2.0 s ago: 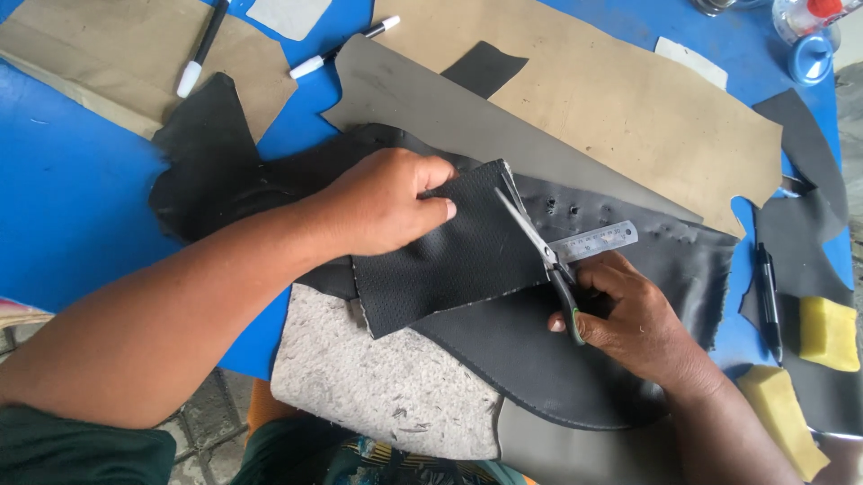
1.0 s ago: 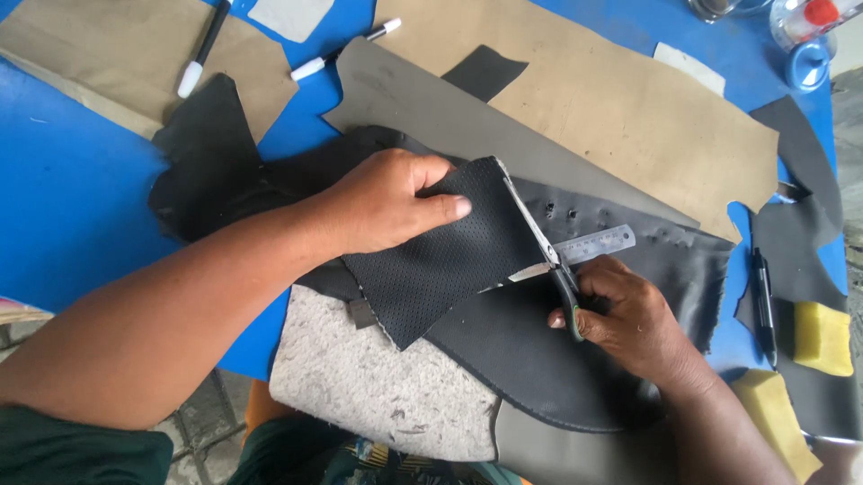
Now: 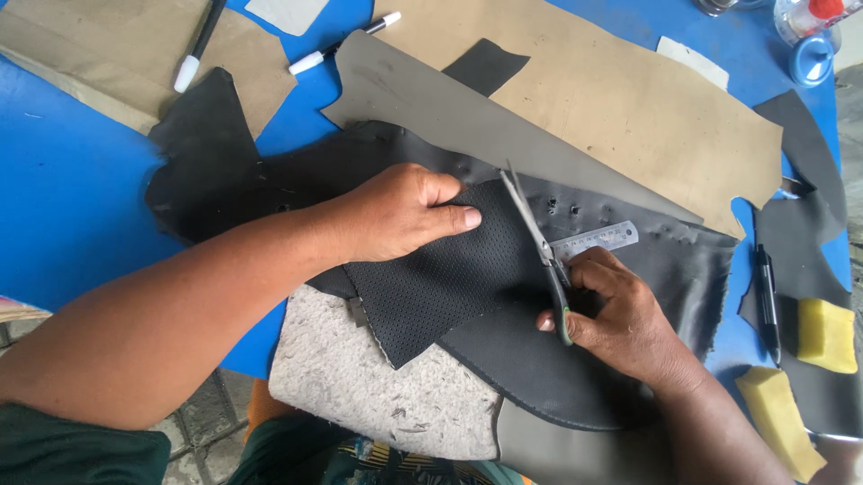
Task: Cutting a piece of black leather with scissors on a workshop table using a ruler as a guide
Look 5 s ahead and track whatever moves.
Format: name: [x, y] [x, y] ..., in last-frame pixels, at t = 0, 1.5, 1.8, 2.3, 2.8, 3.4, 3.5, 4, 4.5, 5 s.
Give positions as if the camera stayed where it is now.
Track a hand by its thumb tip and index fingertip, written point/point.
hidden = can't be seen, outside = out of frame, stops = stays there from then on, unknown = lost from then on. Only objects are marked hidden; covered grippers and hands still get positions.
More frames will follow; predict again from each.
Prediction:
small perforated black leather piece: [440, 267] [434, 252] [435, 246] [455, 216] [436, 253] [456, 261] [459, 262] [468, 273] [466, 283] [464, 291]
scissors with black and green handles: [546, 255] [562, 258] [572, 254] [577, 243] [560, 250] [546, 261] [544, 262] [540, 260] [537, 263] [532, 258]
left hand: [469, 205]/[437, 228] [459, 198]/[476, 186] [457, 193]/[474, 178] [466, 170]/[475, 151] [425, 192]/[447, 178] [457, 195]/[476, 191] [462, 199]/[479, 195] [472, 209]/[481, 212] [480, 206]/[474, 227] [486, 218]/[459, 240]
right hand: [539, 321]/[574, 301] [563, 324]/[590, 302] [570, 314]/[596, 304] [562, 311]/[582, 293] [552, 309]/[578, 289] [544, 323]/[577, 297] [543, 327]/[578, 299] [539, 317]/[565, 312] [528, 329]/[565, 307] [531, 317]/[562, 310]

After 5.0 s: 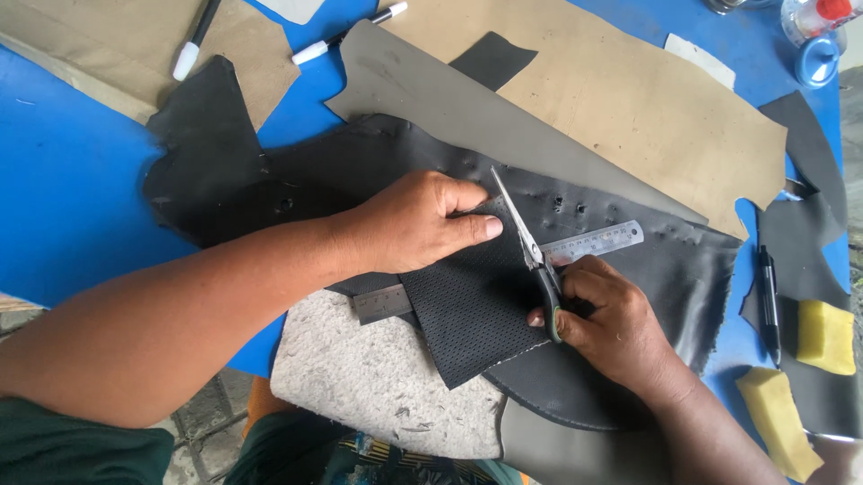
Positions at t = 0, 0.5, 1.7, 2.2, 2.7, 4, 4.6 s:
small perforated black leather piece: [469, 291] [471, 273] [462, 263] [458, 265] [468, 263] [463, 235] [462, 258]
scissors with black and green handles: [537, 257] [546, 259] [543, 262] [538, 260] [560, 251] [562, 255] [574, 247]
left hand: [493, 217]/[465, 239] [485, 196]/[488, 209] [469, 226]/[473, 197] [466, 230]/[468, 205] [467, 227]/[472, 198] [457, 197]/[463, 169] [455, 238]/[453, 221]
right hand: [535, 316]/[565, 310] [543, 318]/[572, 309] [559, 322]/[580, 300] [554, 312]/[576, 299] [557, 316]/[583, 296] [583, 313]/[598, 296] [575, 307]/[601, 296]

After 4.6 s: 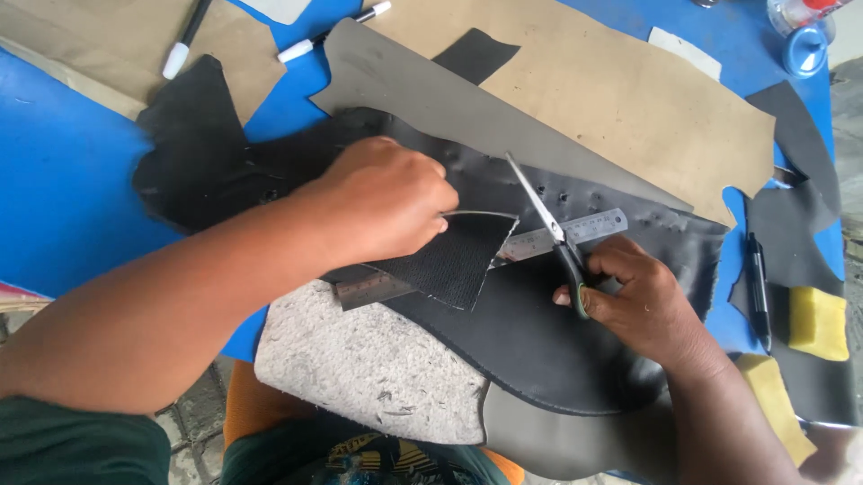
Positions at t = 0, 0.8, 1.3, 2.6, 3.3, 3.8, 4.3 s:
small perforated black leather piece: [445, 247] [415, 220] [413, 225] [420, 271] [413, 286] [417, 281] [424, 278]
scissors with black and green handles: [558, 236] [564, 253] [555, 260] [532, 258] [525, 260] [542, 257] [532, 260]
left hand: [437, 227]/[436, 211] [434, 183]/[446, 177] [433, 189]/[446, 186] [442, 234]/[458, 226] [446, 252]/[460, 249] [461, 231]/[447, 242] [460, 224]/[473, 226]
right hand: [560, 295]/[587, 283] [570, 325]/[590, 289] [567, 326]/[591, 309] [538, 319]/[563, 311] [531, 324]/[559, 312] [546, 328]/[572, 305] [538, 329]/[567, 310]

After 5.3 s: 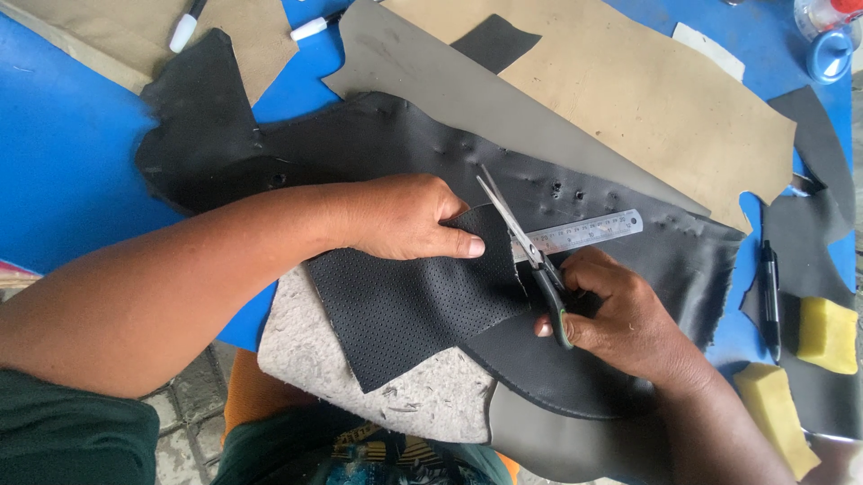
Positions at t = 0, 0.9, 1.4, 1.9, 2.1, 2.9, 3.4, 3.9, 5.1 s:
small perforated black leather piece: [415, 288] [430, 261] [432, 259] [437, 244] [435, 241] [418, 235] [453, 234] [467, 256] [468, 282]
scissors with black and green handles: [535, 257] [554, 259] [551, 250] [565, 252] [564, 253] [574, 233] [557, 244] [549, 251] [543, 246]
left hand: [469, 218]/[475, 225] [461, 203]/[466, 216] [466, 203]/[480, 206] [474, 195]/[425, 201] [472, 190]/[426, 201] [406, 169]/[422, 151] [451, 178]/[471, 160] [469, 214]/[485, 193] [473, 236]/[482, 229]
right hand: [538, 326]/[570, 305] [556, 334]/[584, 304] [551, 312]/[580, 301] [565, 325]/[590, 301] [568, 318]/[600, 304] [566, 303]/[589, 283] [546, 312]/[576, 287] [542, 318]/[573, 299] [539, 302]/[566, 294]

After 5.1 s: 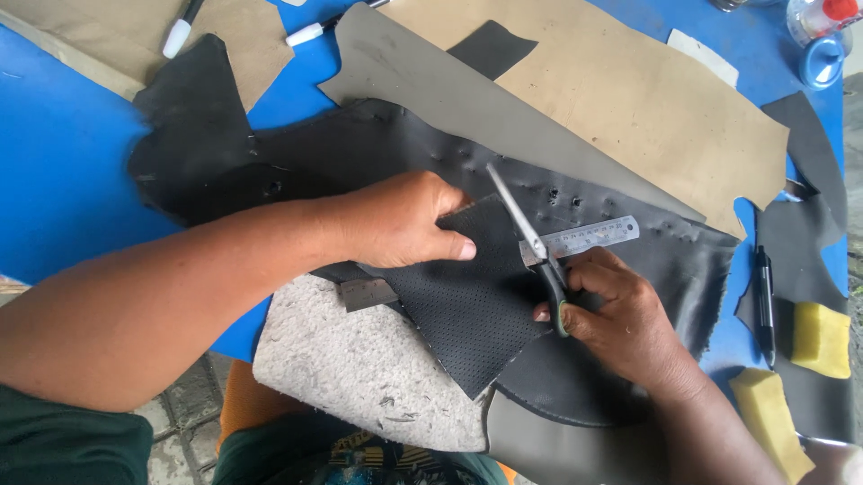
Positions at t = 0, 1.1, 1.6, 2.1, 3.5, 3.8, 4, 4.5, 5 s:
small perforated black leather piece: [465, 290] [424, 235] [428, 244] [432, 251] [428, 275] [426, 273] [429, 276] [433, 255] [433, 253]
left hand: [471, 243]/[480, 236] [458, 175]/[464, 178] [475, 180]/[482, 175] [477, 178]/[492, 179] [487, 208]/[500, 219] [485, 191]/[492, 209] [485, 210]/[491, 217] [471, 214]/[477, 200] [478, 199]/[485, 189]
right hand: [537, 309]/[564, 300] [551, 320]/[581, 298] [546, 320]/[576, 310] [536, 322]/[566, 308] [532, 324]/[557, 306] [534, 320]/[556, 293] [533, 309]/[558, 300] [544, 323]/[574, 305] [554, 314]/[577, 305]

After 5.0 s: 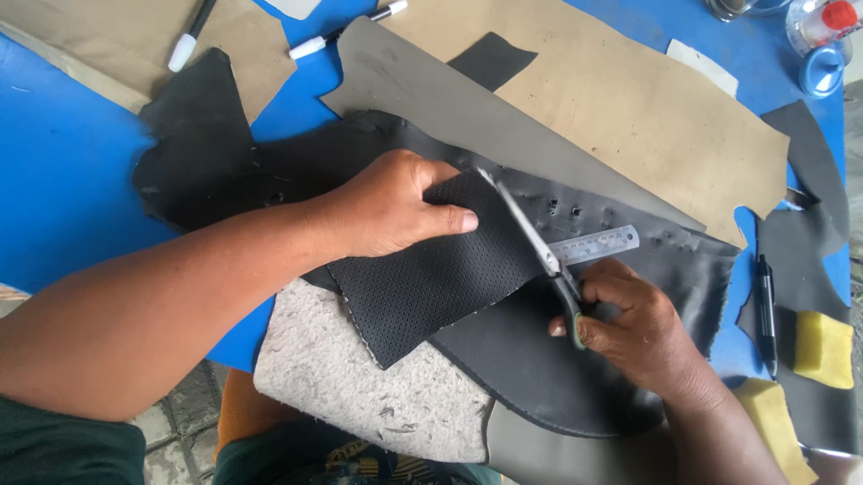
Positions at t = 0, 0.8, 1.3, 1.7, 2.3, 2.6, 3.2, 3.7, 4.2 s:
small perforated black leather piece: [434, 265] [450, 210] [436, 232] [445, 224] [457, 240] [457, 242] [458, 250] [458, 259] [438, 240]
scissors with black and green handles: [553, 263] [578, 241] [559, 245] [566, 245] [551, 255] [547, 269] [547, 270] [538, 272] [569, 249]
left hand: [478, 212]/[485, 202] [435, 172]/[467, 126] [421, 179]/[422, 175] [446, 175]/[475, 157] [488, 226]/[494, 198] [483, 230]/[495, 210] [485, 226]/[495, 226] [495, 247]/[471, 250] [452, 170]/[455, 82]
right hand: [555, 325]/[578, 316] [562, 302]/[583, 291] [552, 305]/[584, 285] [544, 309]/[563, 288] [530, 322]/[563, 295] [538, 345]/[550, 316] [535, 348]/[552, 326] [524, 345]/[548, 335] [546, 312]/[561, 302]

